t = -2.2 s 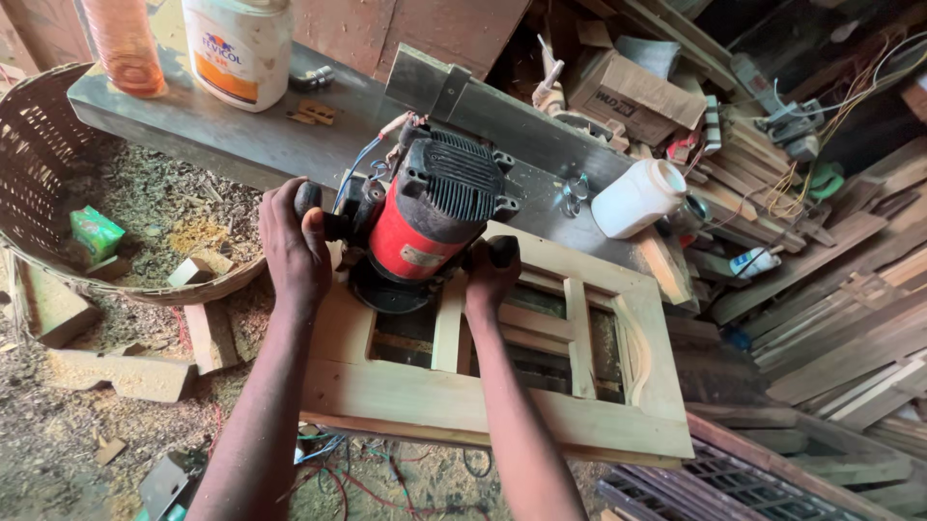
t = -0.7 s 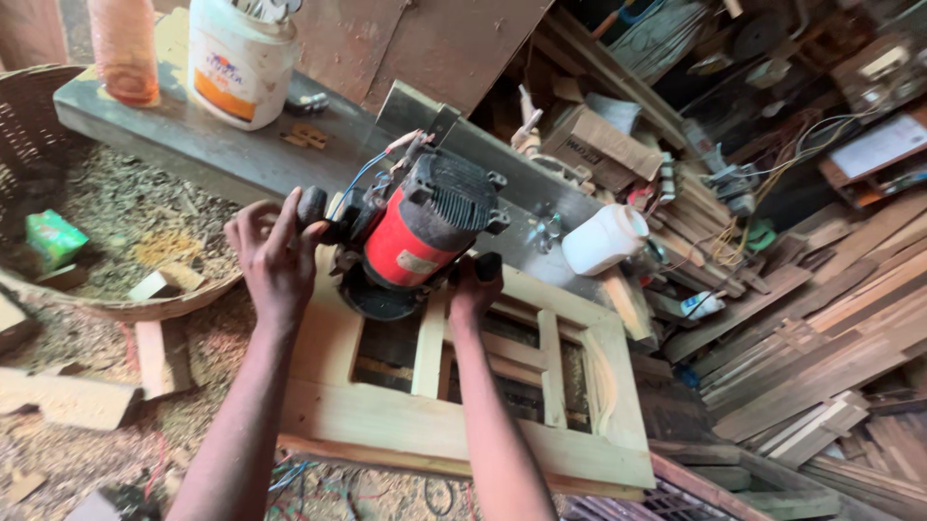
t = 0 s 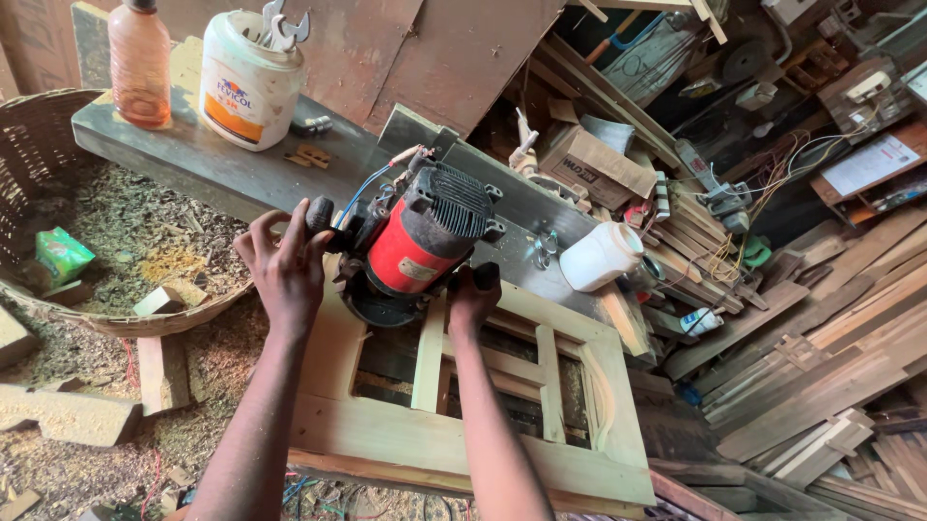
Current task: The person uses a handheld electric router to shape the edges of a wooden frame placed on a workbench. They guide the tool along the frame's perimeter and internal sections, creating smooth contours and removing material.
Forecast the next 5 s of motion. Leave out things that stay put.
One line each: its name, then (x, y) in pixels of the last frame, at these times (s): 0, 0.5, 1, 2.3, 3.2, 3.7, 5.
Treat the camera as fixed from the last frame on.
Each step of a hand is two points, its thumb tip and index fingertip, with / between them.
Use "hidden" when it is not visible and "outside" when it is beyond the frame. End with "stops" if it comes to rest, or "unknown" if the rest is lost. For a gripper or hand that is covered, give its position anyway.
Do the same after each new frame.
left hand: (328, 234)/(305, 202) (330, 233)/(308, 200) (329, 224)/(305, 197) (330, 227)/(307, 200) (333, 199)/(314, 172) (338, 201)/(318, 172) (354, 210)/(334, 182)

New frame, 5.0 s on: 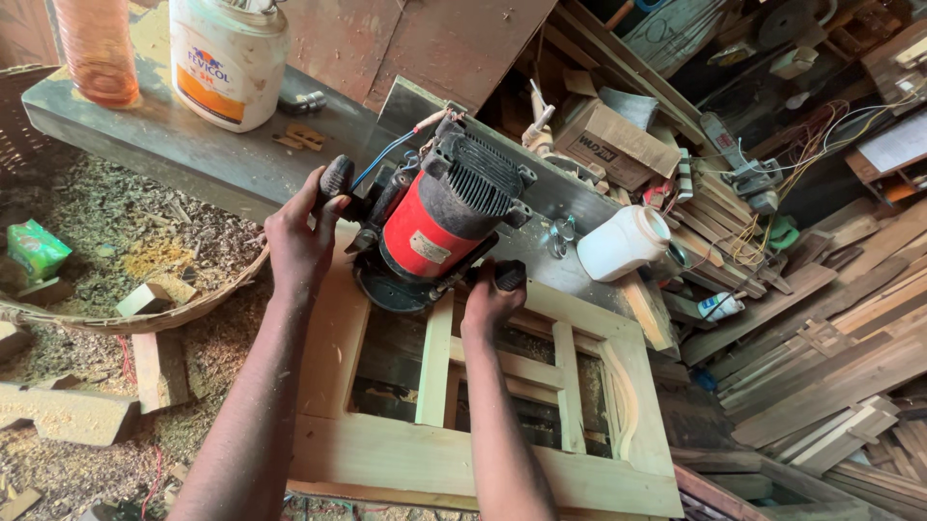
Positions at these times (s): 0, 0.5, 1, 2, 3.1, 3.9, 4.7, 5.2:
red and black electric router: (436, 220) (441, 224) (450, 230) (458, 235) (464, 239) (463, 232) (454, 232) (446, 231)
left hand: (346, 196)/(322, 163) (352, 203)/(325, 169) (358, 209)/(336, 174) (368, 219)/(344, 185) (378, 215)/(360, 181) (380, 206)/(360, 176) (368, 216)/(350, 180) (357, 206)/(334, 188)
right hand: (490, 260)/(493, 266) (496, 263)/(501, 267) (500, 266)/(502, 274) (508, 267)/(510, 276) (512, 277)/(516, 287) (509, 284)/(518, 284) (504, 275)/(511, 279) (494, 278)/(501, 278)

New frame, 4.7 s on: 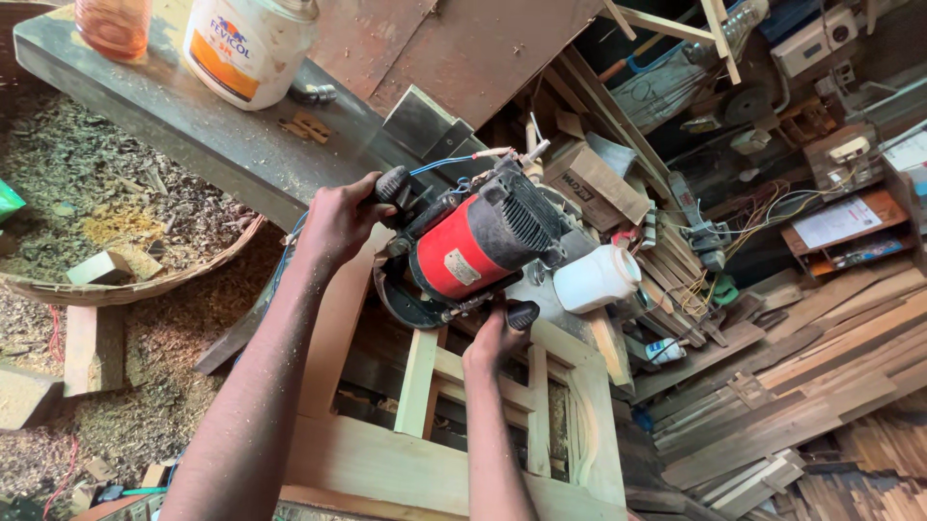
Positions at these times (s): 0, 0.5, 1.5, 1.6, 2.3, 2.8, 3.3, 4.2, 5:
red and black electric router: (466, 242) (459, 239) (437, 218) (436, 217) (438, 221) (452, 231) (461, 236) stops
left hand: (392, 210)/(382, 172) (386, 198)/(366, 176) (354, 176)/(336, 169) (353, 174)/(335, 168) (363, 172)/(340, 154) (379, 188)/(354, 183) (391, 197)/(357, 195) (391, 199)/(375, 179) (398, 202)/(386, 179)
right hand: (501, 292)/(506, 298) (491, 294)/(498, 295) (475, 271)/(481, 276) (472, 271)/(480, 272) (474, 276)/(481, 279) (489, 278)/(494, 285) (498, 284)/(507, 285) (497, 288)/(498, 287) (493, 290)/(496, 300)

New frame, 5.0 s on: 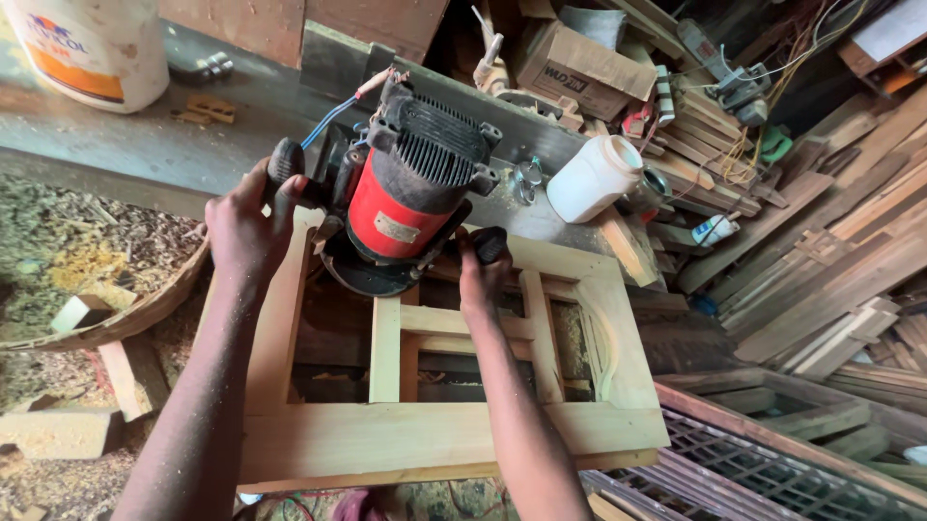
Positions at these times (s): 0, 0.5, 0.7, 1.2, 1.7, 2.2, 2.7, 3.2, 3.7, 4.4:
red and black electric router: (403, 191) (402, 199) (401, 197) (404, 200) (407, 204) (408, 206) (404, 208) (396, 212) (405, 239) (413, 214)
left hand: (299, 178)/(278, 158) (298, 176)/(279, 157) (300, 179)/(279, 158) (296, 177)/(276, 165) (291, 182)/(273, 165) (293, 183)/(277, 165) (303, 190)/(281, 167) (287, 195)/(266, 191) (287, 220)/(263, 203) (299, 206)/(272, 172)
right hand: (461, 233)/(468, 242) (457, 239)/(464, 252) (457, 235)/(468, 250) (461, 240)/(473, 247) (463, 243)/(476, 247) (465, 246)/(478, 250) (465, 252)/(477, 255) (457, 253)/(470, 257) (469, 274)/(474, 275) (473, 254)/(479, 260)

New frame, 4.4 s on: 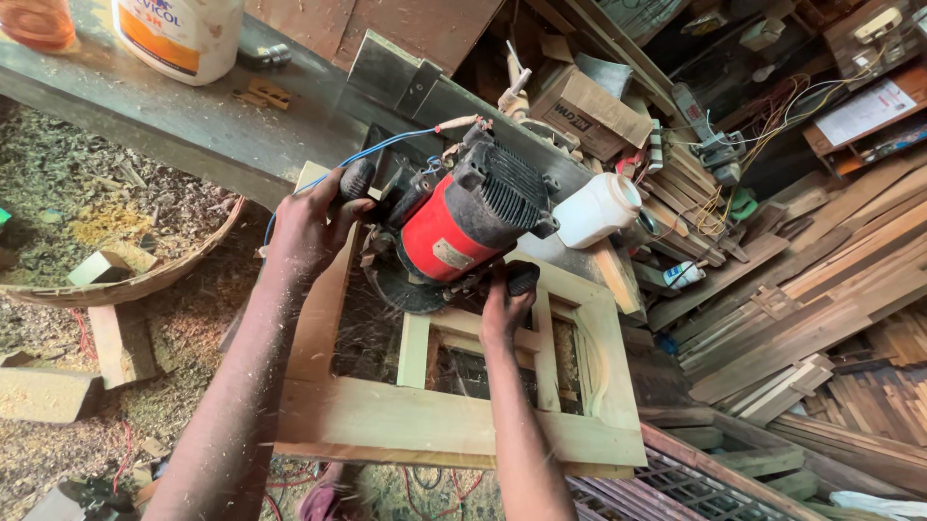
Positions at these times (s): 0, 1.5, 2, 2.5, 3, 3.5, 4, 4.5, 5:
red and black electric router: (458, 224) (453, 236) (454, 244) (454, 241) (457, 233) (460, 225) (458, 219) (456, 212) (456, 202)
left hand: (370, 203)/(350, 169) (371, 207)/(348, 189) (370, 207)/(347, 193) (375, 214)/(347, 195) (372, 213)/(346, 178) (373, 204)/(350, 169) (375, 200)/(352, 166) (375, 191)/(354, 160) (377, 178)/(358, 148)
right hand: (499, 267)/(502, 274) (496, 278)/(502, 279) (497, 284)/(507, 282) (498, 286)/(506, 284) (500, 275)/(506, 276) (500, 269)/(505, 270) (497, 263)/(501, 266) (495, 258)/(500, 263) (497, 248)/(501, 253)

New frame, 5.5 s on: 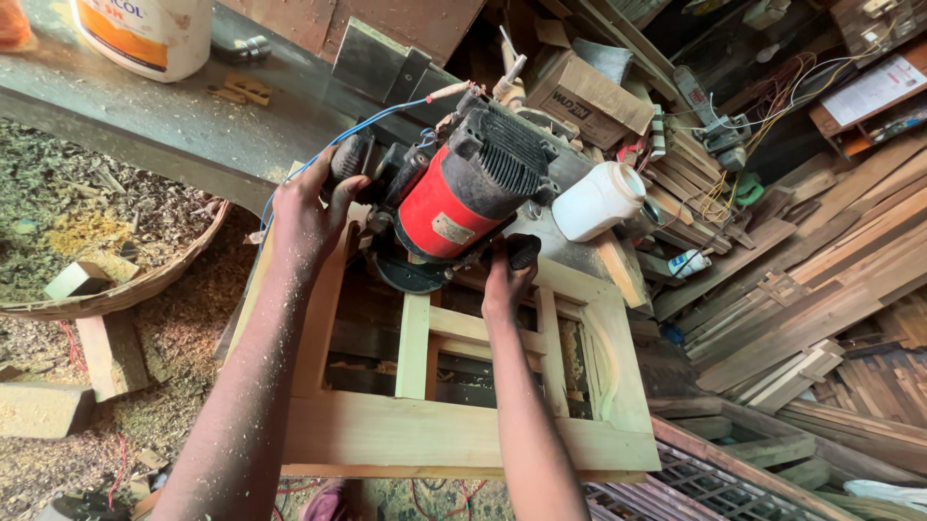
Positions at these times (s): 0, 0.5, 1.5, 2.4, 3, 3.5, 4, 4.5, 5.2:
red and black electric router: (456, 198) (464, 196) (462, 205) (465, 218) (462, 228) (454, 233) (451, 228) (457, 238) (455, 238)
left hand: (367, 175)/(345, 143) (376, 201)/(344, 172) (382, 205)/(353, 189) (380, 217)/(355, 186) (376, 221)/(350, 190) (377, 218)/(359, 193) (378, 218)/(365, 222) (373, 221)/(362, 209) (371, 222)/(359, 223)
right hand: (500, 241)/(504, 245) (503, 218)/(508, 222) (500, 226)/(503, 229) (503, 238)/(508, 235) (503, 245)/(509, 243) (497, 249)/(504, 250) (508, 251)/(508, 262) (541, 269)/(513, 266) (542, 268)/(510, 270)

